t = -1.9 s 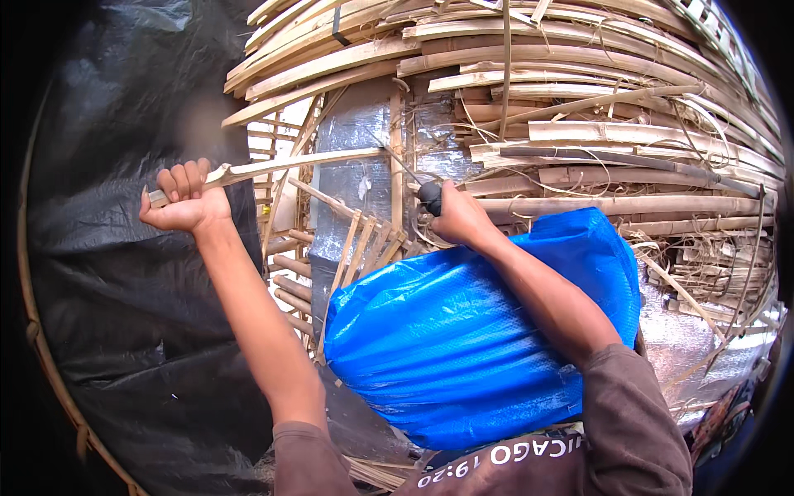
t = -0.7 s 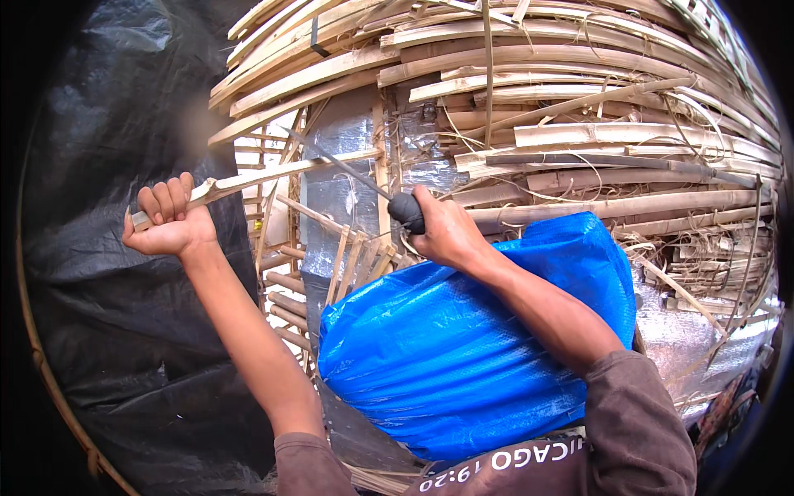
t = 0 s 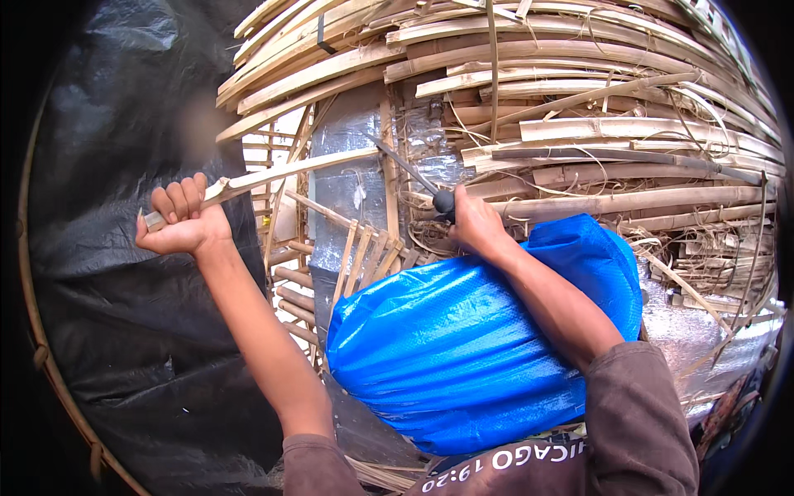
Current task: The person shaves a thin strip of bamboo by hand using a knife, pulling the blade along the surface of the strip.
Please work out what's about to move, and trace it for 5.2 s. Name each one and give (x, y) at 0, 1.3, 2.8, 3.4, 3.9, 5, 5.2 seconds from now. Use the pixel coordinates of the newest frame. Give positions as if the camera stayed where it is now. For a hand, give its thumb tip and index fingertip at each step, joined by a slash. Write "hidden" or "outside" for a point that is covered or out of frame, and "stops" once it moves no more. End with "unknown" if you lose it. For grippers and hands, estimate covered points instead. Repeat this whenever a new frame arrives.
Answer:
knife with black wrapped handle: (427, 185) (434, 183) (410, 182) (384, 168) (420, 180) (391, 173) (415, 182)
right hand: (453, 221)/(458, 197) (455, 224)/(465, 202) (440, 221)/(443, 195) (413, 220)/(429, 191) (420, 206)/(445, 198) (413, 212)/(438, 199) (419, 208)/(446, 199)

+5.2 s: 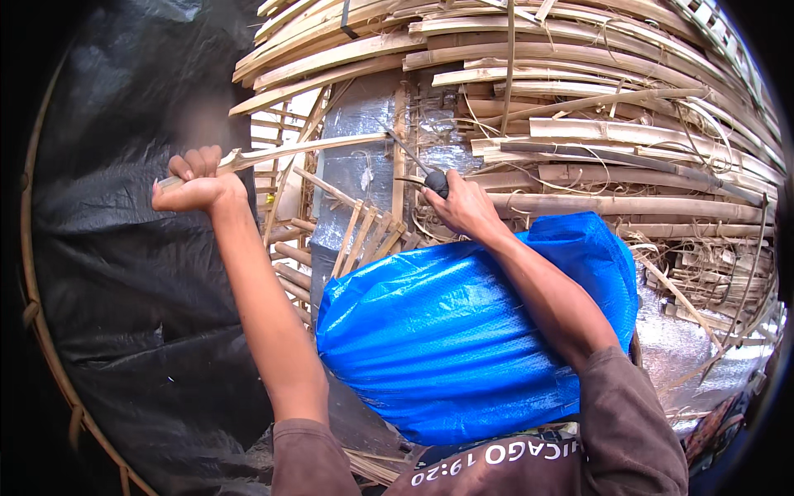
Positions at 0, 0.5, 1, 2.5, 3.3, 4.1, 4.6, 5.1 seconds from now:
thin pale bamboo strip: (270, 153) (271, 151) (263, 147) (269, 163) (267, 175) (263, 138) (264, 133) (262, 128)
knife with black wrapped handle: (423, 167) (427, 173) (376, 144) (426, 177) (432, 175) (434, 152) (431, 165) (438, 165)
left hand: (155, 181)/(186, 181) (154, 177)/(185, 179) (155, 161)/(184, 164) (163, 195)/(187, 196) (168, 207)/(189, 208) (161, 157)/(184, 158) (163, 146)/(185, 149) (163, 144)/(184, 146)
right hand: (425, 192)/(451, 186) (429, 193)/(453, 187) (409, 187)/(430, 175) (433, 203)/(457, 192) (437, 194)/(460, 189) (440, 173)/(460, 177) (438, 190)/(464, 183) (444, 191)/(468, 184)

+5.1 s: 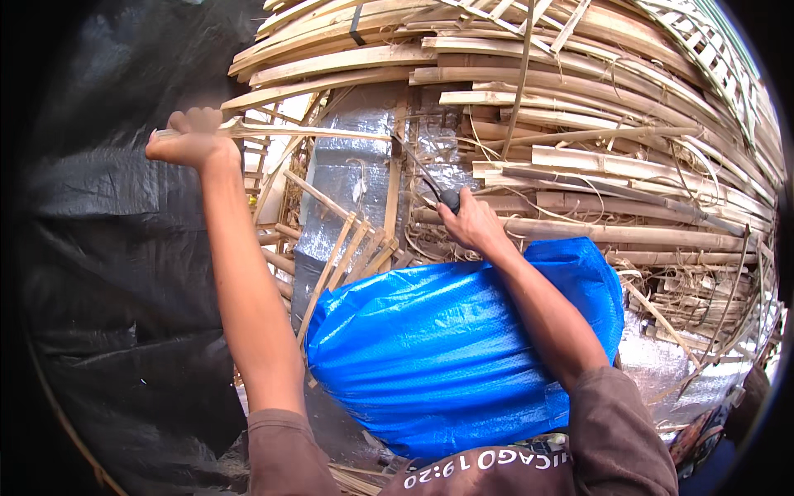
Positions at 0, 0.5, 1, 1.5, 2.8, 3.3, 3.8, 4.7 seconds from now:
thin pale bamboo strip: (267, 129) (270, 133) (281, 132) (279, 138) (303, 123) (299, 125) (293, 130) (290, 126)
knife with black wrapped handle: (435, 185) (398, 165) (394, 169) (370, 168) (411, 170) (409, 170) (410, 172) (400, 168)
left hand: (160, 131)/(182, 138) (157, 128)/(181, 137) (153, 137)/(185, 147) (155, 150)/(194, 159) (173, 110)/(218, 135) (171, 118)/(212, 142) (170, 128)/(210, 148) (169, 119)/(208, 139)
right hand: (441, 211)/(463, 205) (417, 199)/(439, 198) (407, 199)/(426, 193) (398, 200)/(418, 192) (417, 200)/(440, 188) (415, 201)/(438, 188) stops

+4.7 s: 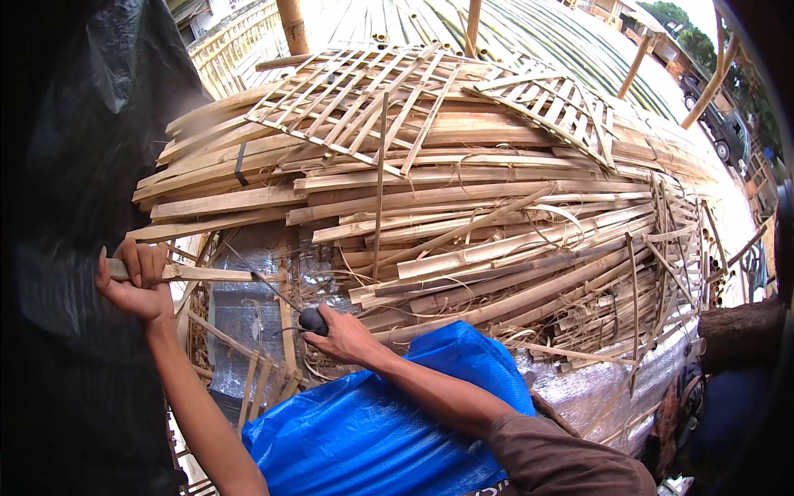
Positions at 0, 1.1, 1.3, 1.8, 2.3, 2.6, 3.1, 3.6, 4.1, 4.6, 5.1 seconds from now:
thin pale bamboo strip: (196, 273) (182, 289) (181, 288) (188, 268) (204, 256) (202, 254) (200, 261) (198, 262) (195, 263) (195, 258) (188, 265)
knife with black wrapped handle: (290, 303) (303, 309) (299, 303) (314, 308) (311, 305) (310, 304) (311, 307) (308, 305) (291, 301) (306, 304) (293, 307)
left hand: (100, 251)/(131, 278) (88, 285)/(118, 304) (87, 282)/(117, 302) (94, 249)/(124, 277) (116, 214)/(144, 251) (115, 211)/(146, 248) (108, 227)/(137, 260) unknown
right hand: (306, 334)/(323, 318) (316, 337)/(334, 321) (314, 335)/(327, 322) (323, 333)/(340, 319) unknown

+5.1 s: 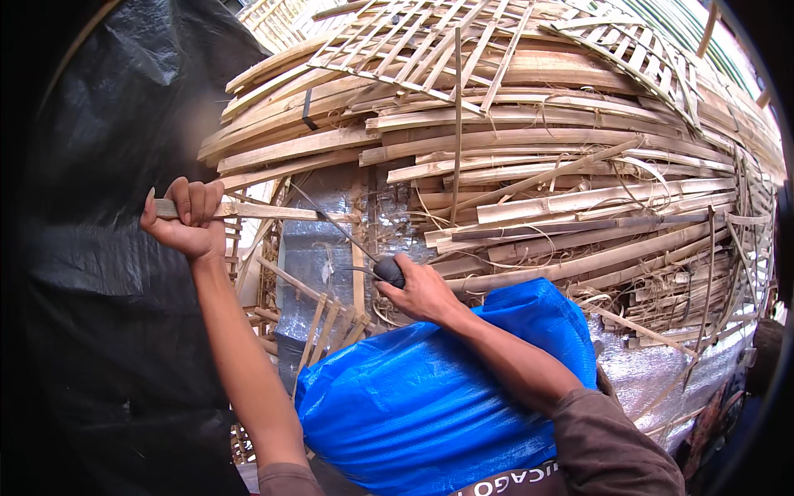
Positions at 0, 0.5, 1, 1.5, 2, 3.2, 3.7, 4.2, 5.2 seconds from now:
knife with black wrapped handle: (363, 249) (380, 244) (380, 254) (384, 254) (390, 257) (392, 256) (377, 249) stops
left hand: (144, 192)/(180, 216) (150, 196)/(182, 220) (144, 199)/(178, 223) (149, 188)/(182, 215) (150, 198)/(182, 223) (155, 187)/(188, 214) (156, 192)/(190, 220) (150, 209)/(185, 232) (157, 193)/(193, 219)
right hand: (381, 282)/(399, 268) (386, 269)/(402, 265) (386, 276)/(407, 267) (390, 276)/(411, 268) (395, 280)/(414, 265) (399, 282)/(418, 267) (383, 275)/(402, 262) stops

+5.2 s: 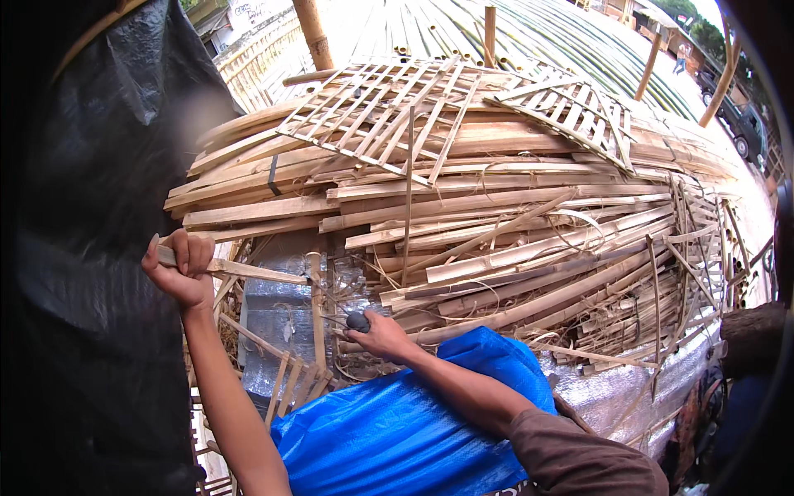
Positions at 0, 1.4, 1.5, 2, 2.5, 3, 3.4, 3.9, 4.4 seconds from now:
thin pale bamboo strip: (233, 268) (218, 291) (219, 289) (228, 286) (225, 280) (224, 278) (227, 286) (226, 293) (229, 286)
knife with black wrapped handle: (342, 310) (333, 310) (339, 312) (360, 280) (309, 317) (297, 317) (293, 319) (272, 324) (279, 319)
left hand: (149, 237)/(179, 268) (128, 286)/(158, 307) (129, 282)/(159, 303) (129, 277)/(160, 298) (125, 262)/(154, 279) (126, 259)/(153, 267) (126, 277)/(153, 286) (127, 290)/(157, 299) (129, 279)/(160, 289)
right hand: (348, 333)/(365, 323) (348, 341)/(363, 325) (355, 342)/(370, 324) (373, 317)/(390, 300) (340, 358)/(345, 335) (336, 359)/(337, 335) (333, 364)/(331, 337) (326, 365)/(324, 339) (333, 363)/(333, 335)

